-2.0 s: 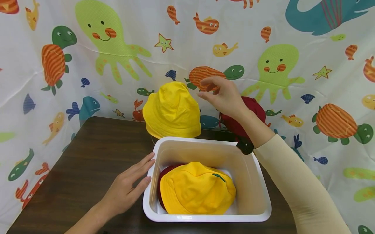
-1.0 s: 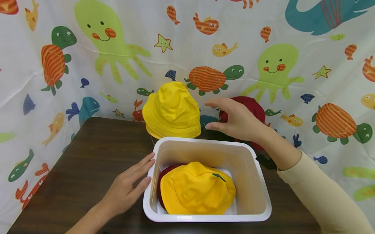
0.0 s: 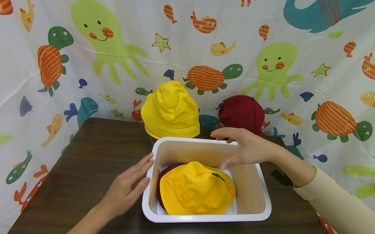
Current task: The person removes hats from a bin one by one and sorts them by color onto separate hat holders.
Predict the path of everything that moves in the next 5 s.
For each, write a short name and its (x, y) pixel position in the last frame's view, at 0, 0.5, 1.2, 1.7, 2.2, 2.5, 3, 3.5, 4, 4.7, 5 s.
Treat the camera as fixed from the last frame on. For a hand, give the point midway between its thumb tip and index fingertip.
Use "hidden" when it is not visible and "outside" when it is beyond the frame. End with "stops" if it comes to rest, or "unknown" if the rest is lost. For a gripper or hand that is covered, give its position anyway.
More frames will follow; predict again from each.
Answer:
yellow bucket hat with green leaf: (197, 189) (197, 189) (197, 189) (198, 189) (199, 189) (200, 188) (201, 187) (202, 186) (204, 183) (207, 178) (208, 173)
right hand: (203, 150) (203, 161) (201, 172) (200, 177) (200, 176) (200, 174) (202, 170) (204, 166) (207, 162) (211, 153) (213, 148)

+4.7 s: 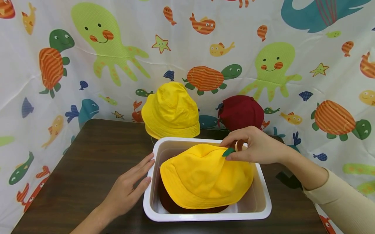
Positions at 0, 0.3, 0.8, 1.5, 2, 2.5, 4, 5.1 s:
yellow bucket hat with green leaf: (207, 177) (208, 173) (209, 162) (206, 140) (205, 119) (204, 101) (186, 94) (176, 104)
right hand: (211, 153) (213, 148) (217, 133) (214, 108) (212, 87) (208, 68) (183, 64) (173, 77)

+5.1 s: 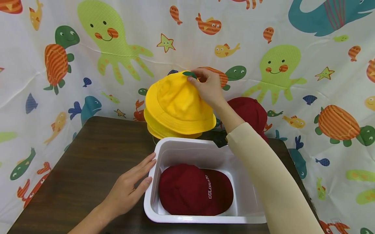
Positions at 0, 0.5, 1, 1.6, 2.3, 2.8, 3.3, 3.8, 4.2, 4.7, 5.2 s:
right hand: (178, 77) (172, 82) (171, 85) (171, 86) (179, 85) (187, 92) (192, 101) (194, 111) (192, 122) (188, 139) (181, 150)

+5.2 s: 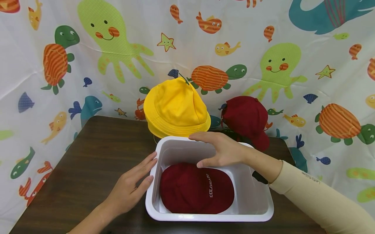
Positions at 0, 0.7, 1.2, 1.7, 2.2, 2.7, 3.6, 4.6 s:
right hand: (182, 150) (176, 161) (174, 164) (171, 170) (169, 176) (169, 181) (172, 187) (171, 184)

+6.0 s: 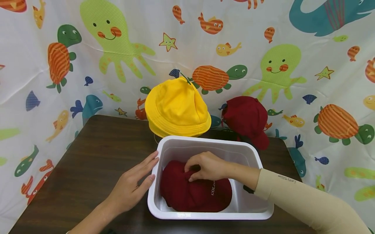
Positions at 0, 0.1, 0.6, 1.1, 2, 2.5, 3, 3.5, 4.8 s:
dark red cap with white lettering: (195, 187) (195, 186) (194, 184) (194, 180) (194, 173) (198, 162) (207, 153) (220, 139) (263, 100)
right hand: (176, 175) (177, 175) (181, 172) (186, 168) (193, 160) (203, 149) (216, 140) (231, 124) (271, 81)

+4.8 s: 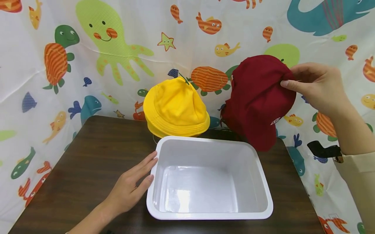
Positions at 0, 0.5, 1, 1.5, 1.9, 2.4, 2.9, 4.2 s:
dark red cap with white lettering: (261, 99) (267, 100) (263, 103) (259, 107) (254, 111) (252, 115) (250, 119) (249, 119)
right hand: (269, 80) (271, 80) (264, 84) (258, 89) (253, 93) (250, 97) (246, 99) (250, 98)

